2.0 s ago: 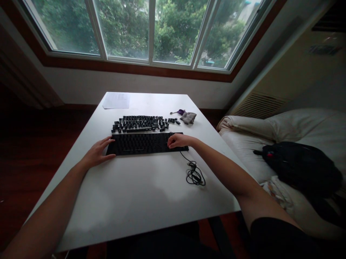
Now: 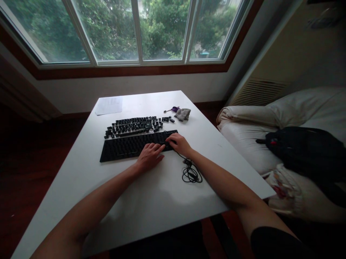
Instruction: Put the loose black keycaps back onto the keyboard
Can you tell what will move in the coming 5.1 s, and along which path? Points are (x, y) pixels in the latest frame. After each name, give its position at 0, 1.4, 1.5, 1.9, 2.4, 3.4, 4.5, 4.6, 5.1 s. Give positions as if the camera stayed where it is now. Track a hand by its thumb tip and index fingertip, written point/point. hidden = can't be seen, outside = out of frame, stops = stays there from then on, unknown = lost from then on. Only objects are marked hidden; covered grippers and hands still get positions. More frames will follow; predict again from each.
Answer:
small black keycap: hidden hidden hidden (160, 126) (161, 126) (162, 145) (160, 147) stops
left hand: (162, 157)/(165, 147) (160, 130)/(161, 129) (160, 130)/(161, 128) (159, 130)/(161, 129) (159, 130)/(162, 127) (162, 149)/(162, 147) (159, 148)/(160, 147) (159, 148)/(160, 147) (161, 149)/(162, 149)

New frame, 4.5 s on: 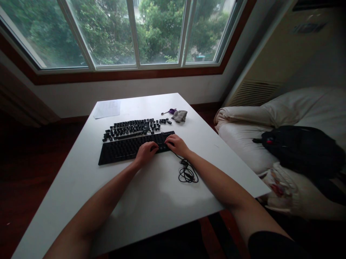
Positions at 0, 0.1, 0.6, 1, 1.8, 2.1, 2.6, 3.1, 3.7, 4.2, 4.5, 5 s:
left hand: (157, 149)/(158, 148) (157, 149)/(158, 148) (159, 150)/(160, 150) (158, 151)/(159, 150) (157, 149)/(157, 149) (158, 150)/(159, 149) (158, 151)/(159, 149) (159, 150)/(158, 149) (159, 151)/(159, 151) (159, 151)/(159, 151) (159, 151)/(159, 152) (152, 135)/(153, 135)

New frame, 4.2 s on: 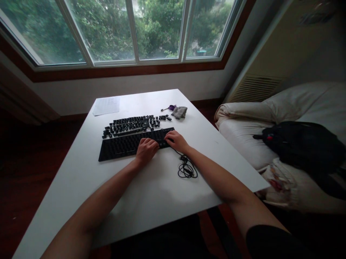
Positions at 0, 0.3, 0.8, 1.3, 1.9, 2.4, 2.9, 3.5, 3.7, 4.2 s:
small black keycap: hidden hidden hidden (153, 127) (152, 140) (153, 144) (152, 146) stops
left hand: (158, 147)/(159, 147) (159, 147)/(159, 148) (152, 131)/(153, 131) (154, 127)/(154, 128) (153, 141)/(152, 141) (152, 147)/(154, 144) (152, 148)/(153, 146) stops

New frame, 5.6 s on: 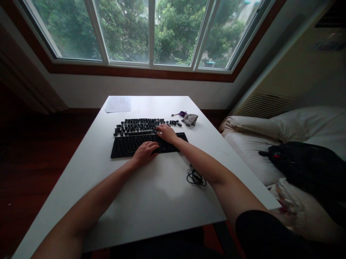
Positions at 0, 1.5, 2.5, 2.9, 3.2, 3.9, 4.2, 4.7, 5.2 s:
small black keycap: hidden (156, 129) (158, 145) (158, 145) (157, 147) stops
left hand: (157, 153)/(161, 148) (151, 153)/(153, 144) (151, 152)/(153, 143) (152, 152)/(153, 143) (151, 152)/(153, 143) (151, 152)/(153, 143) stops
right hand: (158, 133)/(157, 131) (156, 130)/(156, 129) (160, 148)/(160, 147) (160, 148)/(158, 147) (159, 149)/(159, 149) (159, 147)/(159, 148) (155, 135)/(155, 136) (151, 131)/(151, 131) (154, 129)/(153, 128)

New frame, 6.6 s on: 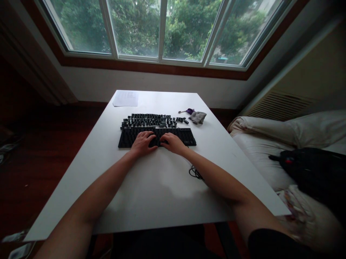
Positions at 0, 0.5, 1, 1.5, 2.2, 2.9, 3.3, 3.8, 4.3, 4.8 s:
small black keycap: hidden hidden hidden hidden (155, 126) (154, 125) (158, 134) (156, 142) stops
right hand: (162, 144)/(161, 142) (161, 144)/(161, 143) (163, 144)/(161, 140) (163, 145)/(160, 145) (156, 128)/(156, 127) (155, 127)/(155, 126) (159, 137)/(158, 134) (157, 144)/(157, 142) (157, 146)/(155, 140) (161, 150)/(155, 144)

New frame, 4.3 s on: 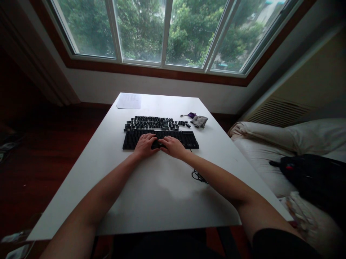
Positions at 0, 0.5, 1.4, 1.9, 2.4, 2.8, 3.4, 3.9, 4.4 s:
long black spacebar keycap: (147, 129) (147, 129) (149, 129) (153, 128) (155, 130) (156, 138) (152, 142) (148, 144) (148, 144)
left hand: (159, 149)/(158, 140) (159, 149)/(159, 140) (149, 129)/(148, 130) (151, 128)/(151, 129) (152, 133)/(151, 136) (153, 143)/(155, 142) (144, 142)/(146, 141) (141, 144)/(143, 143) (141, 143)/(143, 142)
right hand: (161, 148)/(159, 142) (165, 153)/(159, 146) (168, 154)/(163, 148) (169, 152)/(163, 148) (166, 147)/(162, 144) (162, 139)/(160, 135) (159, 143)/(158, 142) (157, 145)/(156, 144) (157, 144)/(155, 144)

